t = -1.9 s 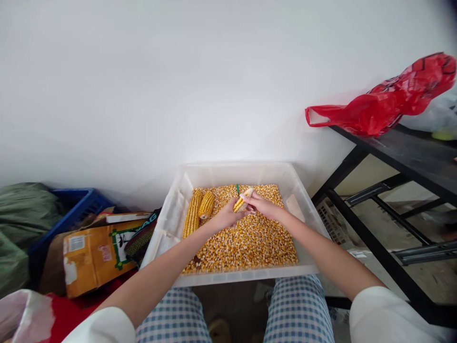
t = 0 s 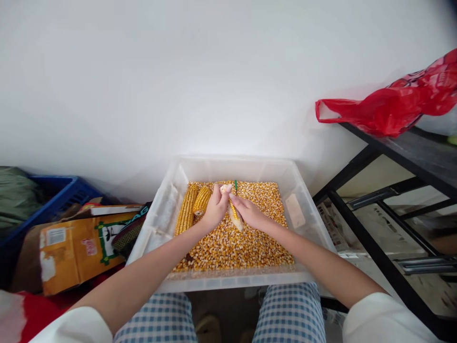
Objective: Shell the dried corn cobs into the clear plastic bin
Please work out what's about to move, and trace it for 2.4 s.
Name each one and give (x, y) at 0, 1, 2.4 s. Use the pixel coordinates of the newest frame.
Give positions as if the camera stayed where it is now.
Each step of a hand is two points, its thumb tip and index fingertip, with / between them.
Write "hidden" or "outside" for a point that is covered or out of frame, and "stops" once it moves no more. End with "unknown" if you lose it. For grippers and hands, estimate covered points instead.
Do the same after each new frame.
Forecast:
right hand: (232, 197)/(229, 210) (235, 193)/(234, 210) (238, 189)/(229, 209)

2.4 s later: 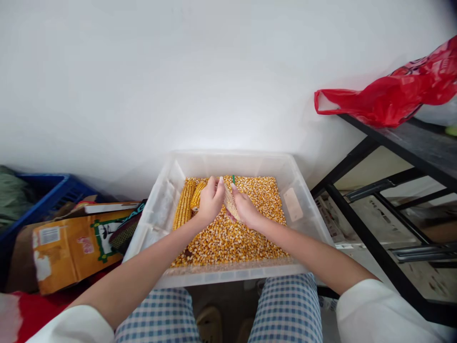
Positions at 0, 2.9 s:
left hand: (222, 180)/(221, 190) (210, 196)/(198, 193)
right hand: (235, 184)/(226, 204) (238, 196)/(238, 194)

